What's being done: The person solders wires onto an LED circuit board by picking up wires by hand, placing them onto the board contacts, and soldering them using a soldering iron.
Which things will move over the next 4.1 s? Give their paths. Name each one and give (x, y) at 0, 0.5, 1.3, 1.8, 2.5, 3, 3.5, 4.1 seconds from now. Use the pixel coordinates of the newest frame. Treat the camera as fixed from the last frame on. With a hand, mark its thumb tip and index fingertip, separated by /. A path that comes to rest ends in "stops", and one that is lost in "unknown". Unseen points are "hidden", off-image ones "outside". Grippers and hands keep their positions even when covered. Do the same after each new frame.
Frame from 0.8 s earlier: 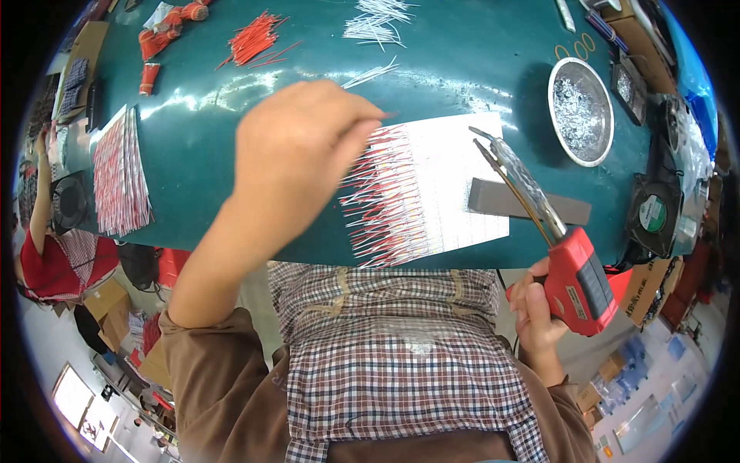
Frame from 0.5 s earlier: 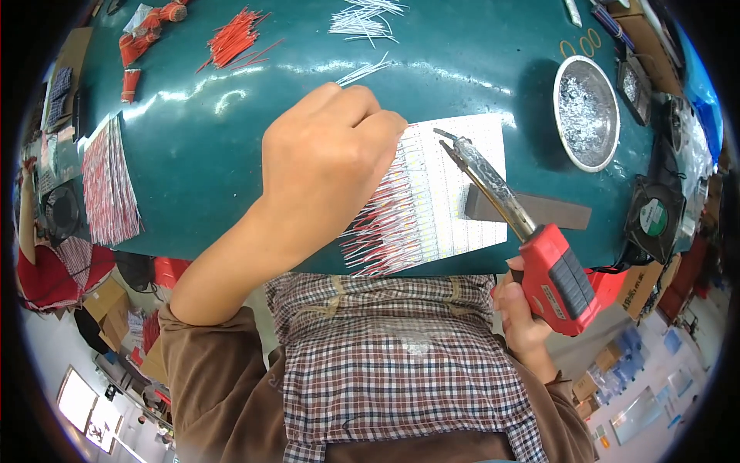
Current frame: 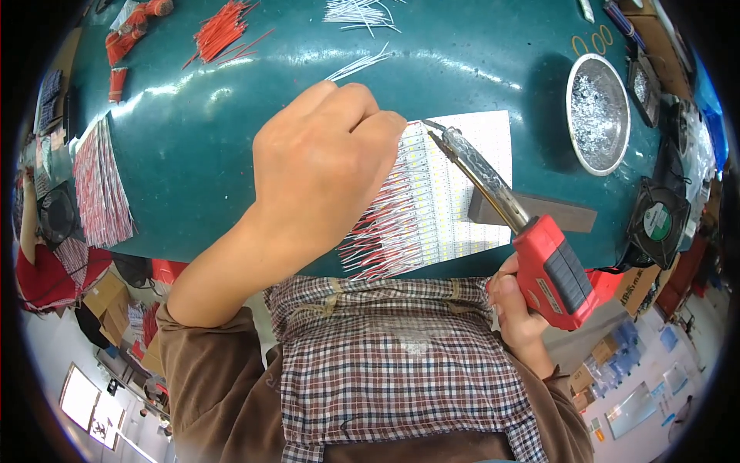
red soldering gun: (538, 240) (550, 242) (547, 257) (542, 253) (552, 252) (545, 255) (539, 251) (554, 265)
small bunch of thin red wires: (410, 122) (413, 125) (418, 132) (420, 133) (423, 134) (425, 137) (424, 136) (405, 135)
left hand: (380, 134)/(392, 126) (382, 138)/(394, 130) (387, 150)/(407, 139) (390, 149)/(411, 135) (393, 147)/(414, 133) (402, 145)/(411, 137) (399, 145)/(407, 140) (353, 113)/(353, 102)
right hand: (495, 276)/(500, 268) (505, 279)/(504, 279) (501, 294)/(507, 274) (501, 287)/(503, 288) (505, 288)/(509, 282) (505, 290)/(508, 277) (502, 285)/(506, 282) (510, 301)/(518, 281)

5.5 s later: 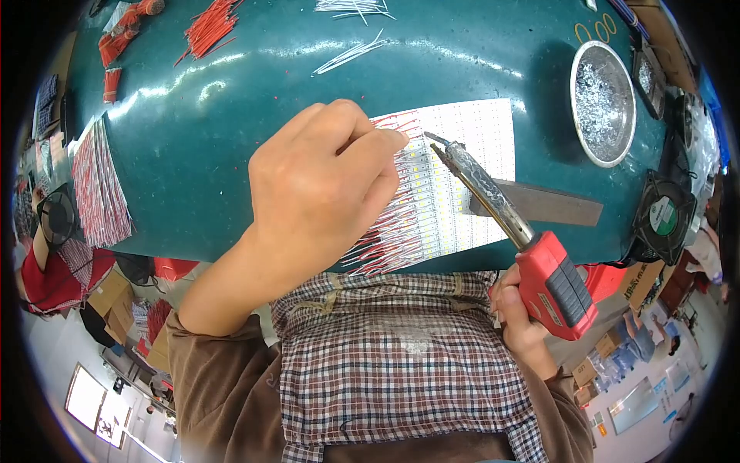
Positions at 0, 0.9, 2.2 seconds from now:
left hand: (369, 154)/(396, 139) (372, 151)/(394, 134) (398, 140)/(400, 134)
right hand: (498, 289)/(503, 271) (504, 285)/(506, 286) (499, 285)/(502, 287)

